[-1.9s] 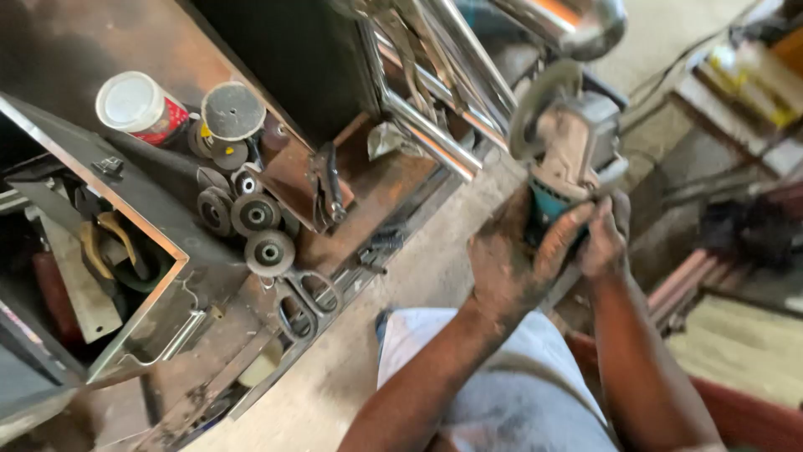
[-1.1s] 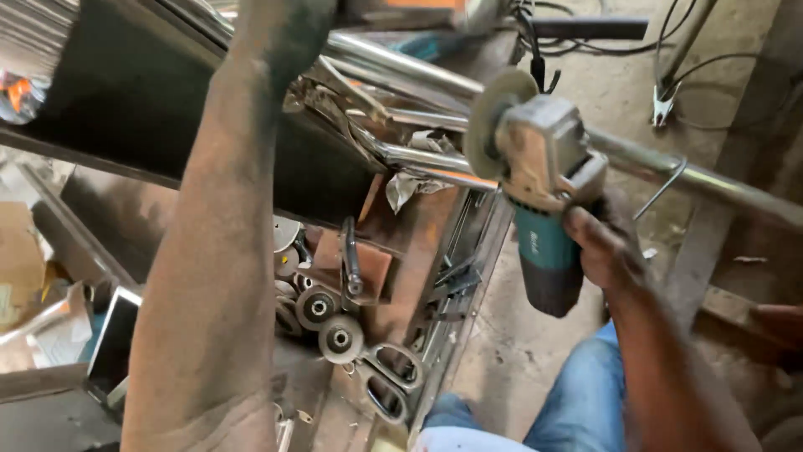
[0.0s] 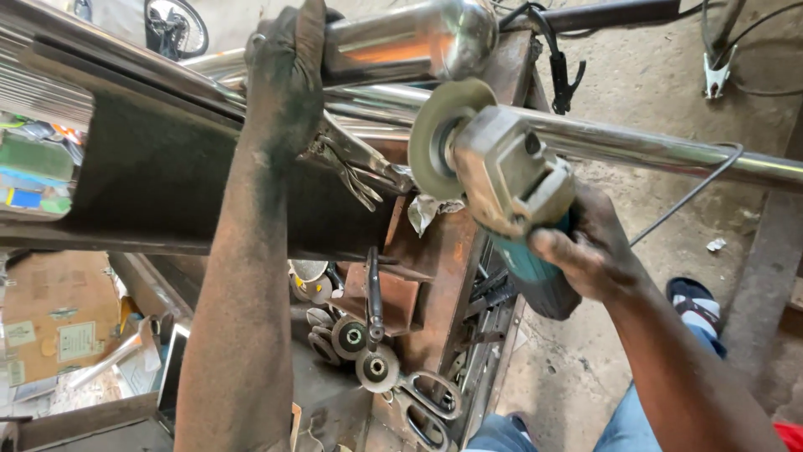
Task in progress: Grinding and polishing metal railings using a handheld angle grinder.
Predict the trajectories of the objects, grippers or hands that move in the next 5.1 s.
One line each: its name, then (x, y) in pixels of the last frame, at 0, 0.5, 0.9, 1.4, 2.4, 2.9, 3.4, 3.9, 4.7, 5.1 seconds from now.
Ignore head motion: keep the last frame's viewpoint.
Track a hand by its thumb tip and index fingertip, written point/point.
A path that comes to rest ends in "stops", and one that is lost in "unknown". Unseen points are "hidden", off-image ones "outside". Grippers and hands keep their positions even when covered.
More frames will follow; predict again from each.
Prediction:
teal angle grinder with maroon polishing disc: (521, 220) (513, 228) (509, 227) (532, 204) (585, 194) (563, 184) (571, 194) (621, 128) (669, 125) (666, 86)
left hand: (311, 16)/(339, 36) (308, 22)/(335, 39) (307, 20)/(336, 38) (295, 20)/(330, 47) (428, 107)/outside (427, 76)/outside (508, 224)/(531, 230) (647, 199)/(638, 221) (421, 112)/(427, 76) (651, 54)/(644, 86)
right hand: (534, 244)/(515, 207) (538, 258)/(520, 225) (536, 254)/(531, 238) (551, 223)/(530, 190) (614, 186)/(578, 180) (622, 132)/(554, 145) (617, 137)/(574, 154) (621, 133)/(603, 153) (654, 106)/(630, 145) (666, 99)/(645, 131)

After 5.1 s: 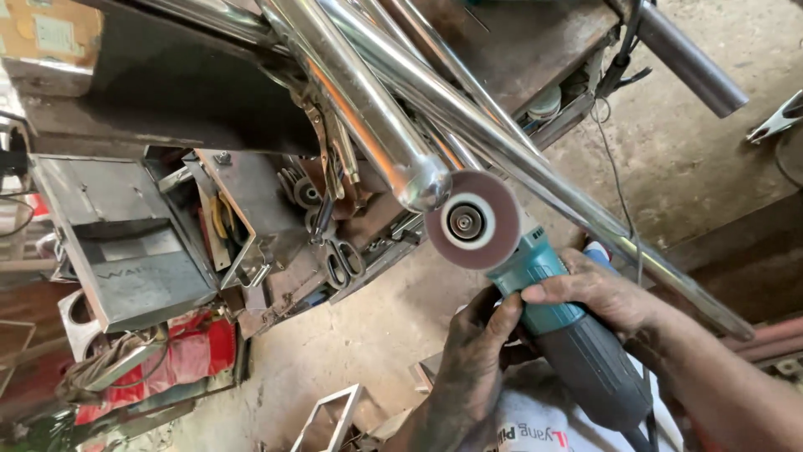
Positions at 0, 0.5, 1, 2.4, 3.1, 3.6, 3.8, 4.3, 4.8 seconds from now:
teal angle grinder with maroon polishing disc: (542, 295) (510, 312) (509, 316) (483, 315) (510, 296) (455, 320) (452, 327) (549, 321) (496, 321)
left hand: (513, 309)/(529, 283) (476, 323)/(486, 303) (463, 336)/(471, 323) (449, 336)/(441, 316) (459, 325)/(471, 281) (433, 346)/(417, 323) (396, 365)/(386, 325) (356, 217)/(393, 211) (411, 333)/(433, 323)
right hand: (542, 296)/(526, 290) (512, 304)/(493, 283) (530, 303)/(509, 289) (493, 310)/(468, 281) (525, 301)/(514, 257) (472, 312)/(437, 299) (460, 325)/(421, 316) (556, 329)/(516, 298) (502, 322)/(466, 304)

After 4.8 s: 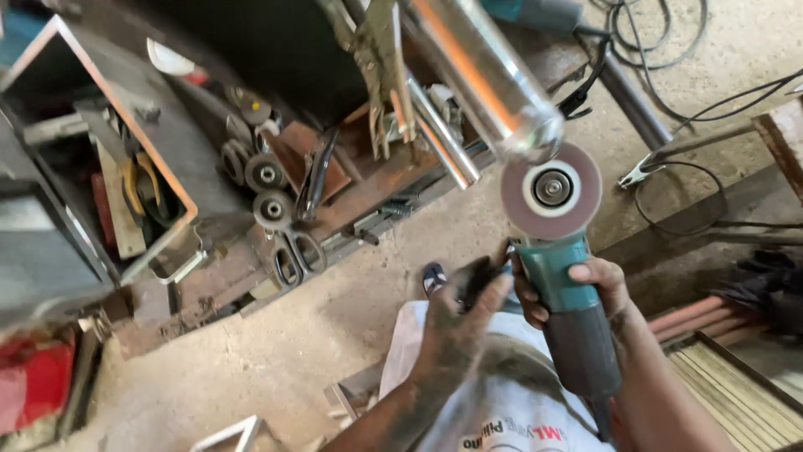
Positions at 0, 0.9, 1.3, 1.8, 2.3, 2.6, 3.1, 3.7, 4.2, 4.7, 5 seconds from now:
teal angle grinder with maroon polishing disc: (565, 276) (534, 270) (569, 251) (555, 247) (564, 251) (569, 258) (559, 256) (558, 264) (551, 264) (551, 262) (552, 246)
left hand: (511, 284)/(524, 275) (557, 306)/(512, 228) (602, 306)/(568, 221) (594, 298)/(539, 233) (605, 303)/(549, 228) (621, 314)/(583, 226) (616, 295)/(569, 216) (585, 320)/(569, 242) (618, 323)/(574, 236) (604, 311)/(559, 242) (588, 300)/(542, 234)
right hand: (580, 274)/(519, 264) (529, 279)/(516, 258) (547, 255)/(541, 218) (530, 251)/(525, 216) (544, 248)/(538, 206) (555, 244)/(549, 193) (547, 248)/(547, 195) (553, 276)/(534, 200) (526, 252)/(530, 196) (541, 246)/(540, 194) (538, 239)/(533, 193)

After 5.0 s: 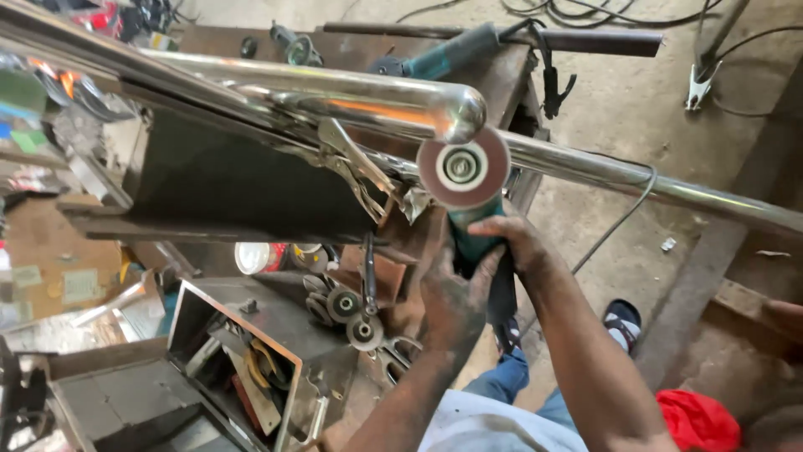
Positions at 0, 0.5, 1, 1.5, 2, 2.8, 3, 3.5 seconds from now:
teal angle grinder with maroon polishing disc: (477, 226) (560, 223) (478, 201) (456, 245) (382, 286) (391, 285) (395, 285) (547, 240)
left hand: (503, 250)/(453, 221) (376, 193)/(391, 177) (340, 177)/(386, 152) (452, 290)/(477, 303) (336, 310)/(379, 300) (362, 302)/(388, 300) (374, 311)/(396, 295) (486, 321)/(487, 315)
right hand: (473, 228)/(458, 198) (561, 227)/(543, 207) (461, 201)/(475, 160) (432, 266)/(427, 231) (396, 318)/(406, 280) (391, 315)/(413, 281) (403, 321)/(409, 278) (539, 287)/(566, 244)

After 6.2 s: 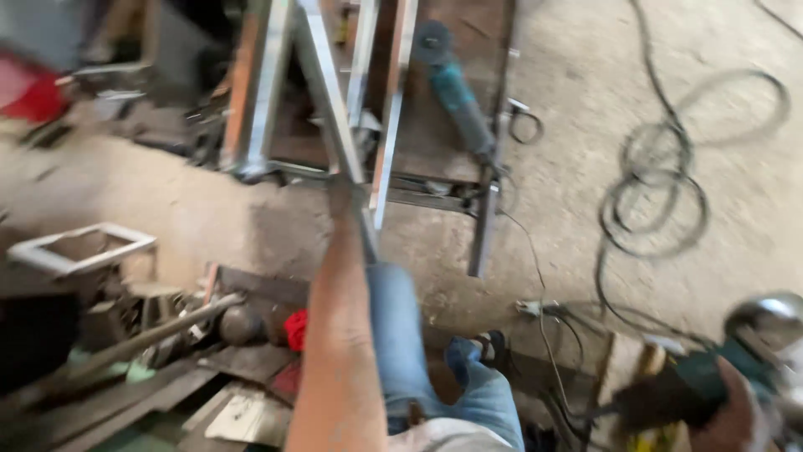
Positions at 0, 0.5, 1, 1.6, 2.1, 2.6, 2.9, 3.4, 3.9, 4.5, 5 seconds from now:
teal angle grinder with maroon polishing disc: (709, 377) (715, 295) (725, 151) (508, 41) (473, 25) (490, 17) stops
teal angle grinder with grey disc and red switch: (454, 94) (454, 94) (454, 94) (446, 89) (435, 86) (389, 121) (319, 210) (306, 241) (273, 260) (263, 270) (280, 253)
left hand: (376, 191)/(349, 185) (407, 228)/(397, 202) (658, 258)/(675, 192) (484, 130)/(444, 121) (478, 130)/(453, 136) (438, 232)/(395, 166) (413, 331)/(362, 260) (387, 332)/(374, 300) (383, 340)/(380, 312) (326, 287)/(283, 249) (338, 279)/(304, 258)

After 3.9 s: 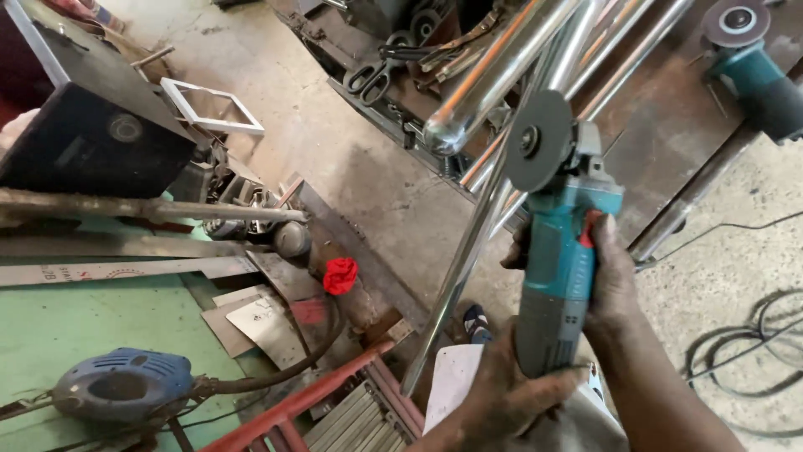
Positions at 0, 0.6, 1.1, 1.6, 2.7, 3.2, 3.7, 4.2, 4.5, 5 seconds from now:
teal angle grinder with grey disc and red switch: (560, 245) (518, 244) (525, 232) (520, 237) (525, 237) (503, 239) (516, 243) (524, 244) (543, 236) (521, 252)
left hand: (573, 375)/(554, 336) (545, 289)/(494, 222) (546, 285)/(503, 239) (543, 280)/(500, 245) (535, 270)/(522, 221) (522, 270)/(510, 225) (531, 272)/(517, 217) (553, 287)/(501, 241) (548, 305)/(503, 255) (528, 310)/(479, 256)
right hand: (603, 216)/(545, 192) (559, 222)/(490, 228) (557, 226)/(487, 231) (549, 230)/(484, 235) (591, 202)/(576, 198) (590, 195)/(572, 186) (592, 195)/(572, 186) (569, 221)/(498, 235) (575, 225)/(508, 224) (540, 233)/(480, 237)

